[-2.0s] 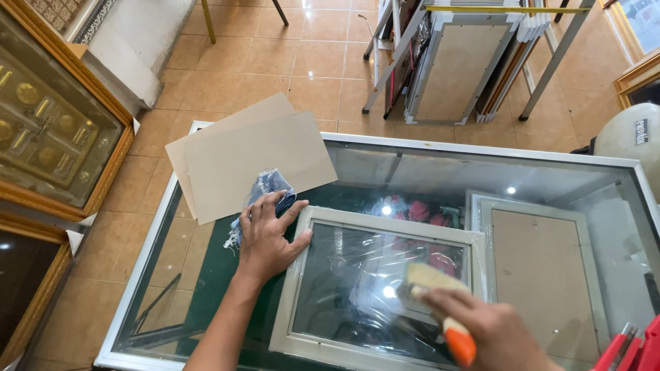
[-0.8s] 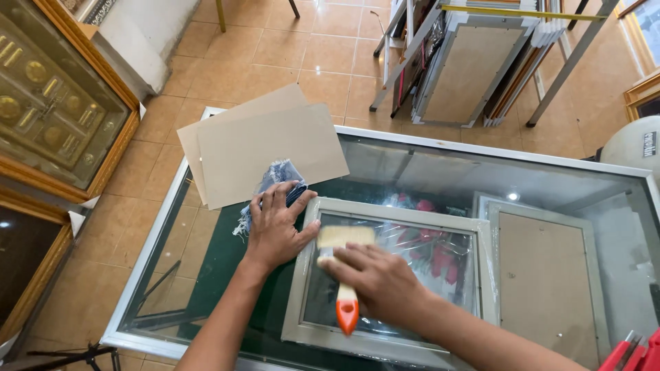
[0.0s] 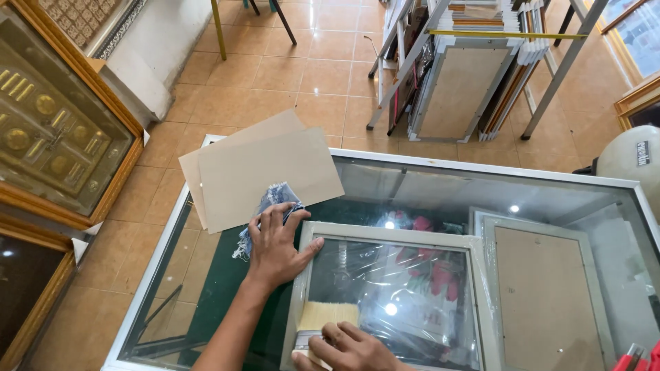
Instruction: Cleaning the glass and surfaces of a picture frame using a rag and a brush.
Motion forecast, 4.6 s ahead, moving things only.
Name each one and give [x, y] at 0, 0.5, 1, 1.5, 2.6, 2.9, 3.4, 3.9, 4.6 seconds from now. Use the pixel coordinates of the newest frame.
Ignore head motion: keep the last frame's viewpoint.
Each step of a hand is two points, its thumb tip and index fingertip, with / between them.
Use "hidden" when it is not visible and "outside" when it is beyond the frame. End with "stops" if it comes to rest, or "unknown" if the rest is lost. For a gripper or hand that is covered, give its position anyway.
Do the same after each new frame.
paintbrush with orange-tipped handle: [325, 332] [358, 290] [392, 337] [336, 302] [398, 351] [487, 314] [376, 303] [368, 321] [407, 324]
right hand: [310, 369]/[295, 353] [356, 317]/[336, 277] outside/[362, 331] [346, 318]/[319, 286] [395, 369]/[382, 320] [476, 326]/[489, 296] [368, 310]/[364, 276] [358, 337]/[352, 298] [398, 325]/[379, 304]

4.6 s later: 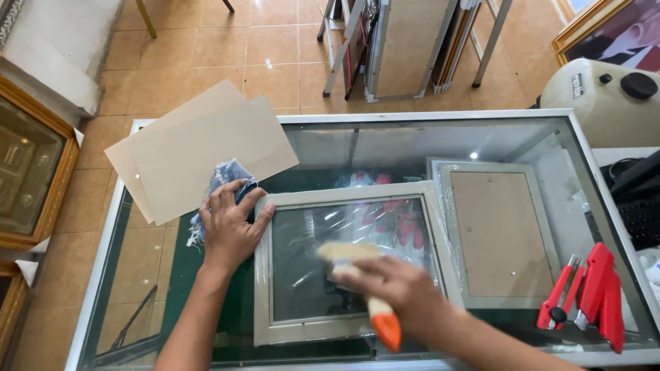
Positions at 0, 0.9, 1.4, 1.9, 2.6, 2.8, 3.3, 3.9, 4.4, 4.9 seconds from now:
paintbrush with orange-tipped handle: [363, 289] [499, 208] [508, 222] [514, 228] stops
blue denim rag: [227, 181] [225, 188] [211, 182] [309, 221] [345, 237] [351, 245] [359, 234] [376, 227] [332, 238] [290, 313]
left hand: [271, 208]/[263, 195] [246, 199]/[239, 176] [222, 194]/[217, 193] [285, 204]/[294, 196] [336, 235]/[337, 213] [322, 253]/[337, 249] [331, 269]/[354, 241] [347, 256]/[341, 221] [274, 211]/[260, 191] [273, 210]/[269, 197]
right hand: [360, 290]/[338, 273] [501, 187]/[509, 173] [510, 214]/[521, 207] [380, 235]/[365, 215] [362, 223]/[368, 220] [379, 227]/[378, 230] [374, 224]/[370, 215] [366, 236]/[350, 216] [328, 256]/[327, 232] [299, 321]/[287, 321]

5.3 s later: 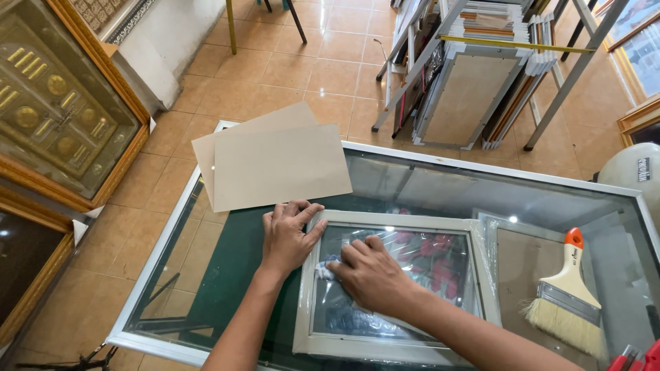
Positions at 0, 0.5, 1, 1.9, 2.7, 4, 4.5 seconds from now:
blue denim rag: [329, 268] [330, 241] [328, 291] [328, 280] [348, 265] [376, 317] [411, 234]
left hand: [325, 222]/[323, 209] [322, 222]/[324, 210] [322, 222]/[324, 210] [325, 221]/[324, 209] [325, 222]/[323, 211] [354, 226]/[354, 213] [354, 226]/[353, 213]
right hand: [339, 277]/[329, 265] [341, 249]/[331, 237] [339, 299]/[327, 294] [337, 284]/[324, 280] [360, 274]/[348, 265] [389, 334]/[373, 328] [422, 242]/[411, 237]

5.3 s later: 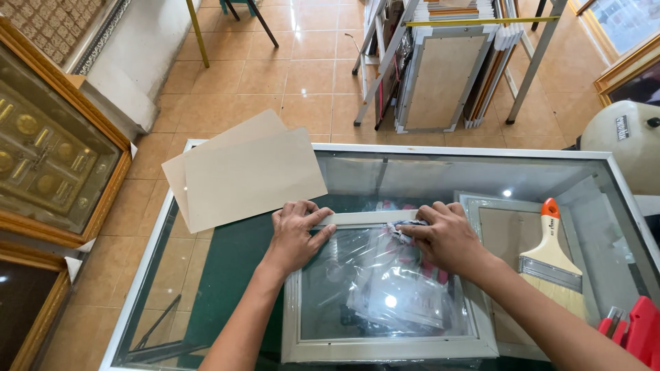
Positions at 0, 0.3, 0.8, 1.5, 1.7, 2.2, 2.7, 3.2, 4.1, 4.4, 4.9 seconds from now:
blue denim rag: [404, 230] [405, 328] [417, 233] [442, 243] [420, 228] [450, 230] [465, 325] [454, 283] [439, 225] [429, 225] [416, 225]
cream picture frame with glass: [387, 283] [383, 281] [383, 284] [401, 280] [388, 280] stops
left hand: [333, 228]/[331, 215] [333, 225]/[332, 211] [334, 225]/[332, 211] [442, 244]/[444, 234] [413, 227]/[418, 216] [449, 240]/[447, 245] [458, 331]/[462, 329] [445, 257]/[450, 257] [428, 223]/[427, 227] [435, 294]/[430, 298] [402, 224]/[401, 226]
right hand: [415, 240]/[404, 234] [415, 341]/[394, 333] [426, 254]/[416, 242] [458, 227]/[450, 246] [468, 215]/[468, 204] [457, 214]/[453, 202] [458, 218]/[453, 203] [457, 218]/[451, 204] [454, 222]/[446, 203] [453, 228]/[433, 209] [451, 231]/[436, 211]

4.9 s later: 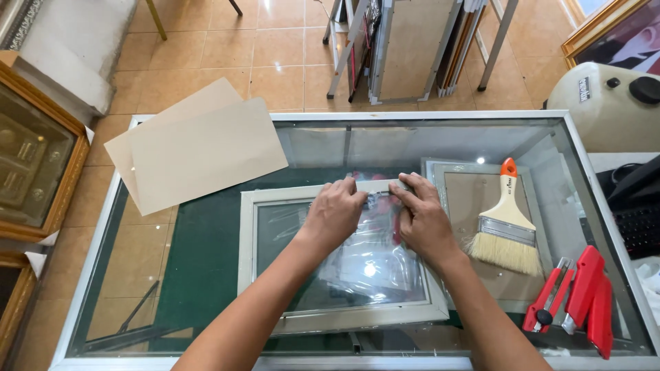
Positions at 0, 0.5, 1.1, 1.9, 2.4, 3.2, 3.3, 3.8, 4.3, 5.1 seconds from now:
blue denim rag: [373, 201] [367, 240] [358, 293] [343, 224] [350, 214] [308, 221] [303, 216] [259, 263] [242, 293] [241, 295]
cream picture frame with glass: [339, 256] [337, 256] [340, 257] [329, 266] [329, 266] [327, 272] [327, 272] [327, 269] [327, 273] [327, 275]
left hand: [359, 200]/[359, 203] [358, 289]/[358, 294] [343, 301]/[342, 306] [344, 224]/[344, 217] [275, 213]/[258, 182] [263, 214]/[265, 202] stops
right hand: [406, 205]/[390, 185] [403, 205]/[388, 186] [404, 207]/[390, 189] [356, 225]/[360, 193] [349, 219]/[346, 210] [308, 222]/[310, 221] [312, 210]/[316, 213] [265, 282]/[265, 275] [243, 311]/[241, 311] [249, 309]/[252, 305]

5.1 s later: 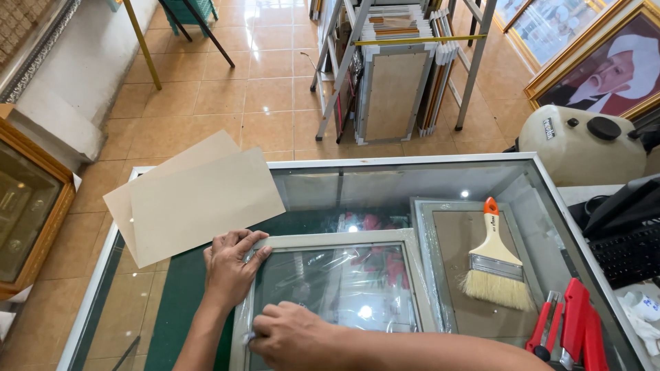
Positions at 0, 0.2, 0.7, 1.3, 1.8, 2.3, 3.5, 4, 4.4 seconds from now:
blue denim rag: [250, 337] [255, 313] [268, 256] [263, 289] [262, 325] [278, 266] [297, 289] [298, 347] [299, 353]
left hand: [268, 248]/[268, 238] [270, 248]/[270, 237] [264, 244]/[268, 237] [274, 249]/[271, 238] [274, 248]/[271, 238] [273, 248]/[271, 236] [271, 248]/[269, 238] [268, 244]/[267, 236] [316, 253]/[313, 233]
right hand: [258, 352]/[260, 347] [254, 366]/[252, 361] [264, 268]/[269, 269] [266, 302]/[266, 295] [285, 333]/[265, 336] [290, 275]/[289, 277] [308, 299]/[300, 296] [316, 366]/[303, 360] [312, 364]/[304, 360]

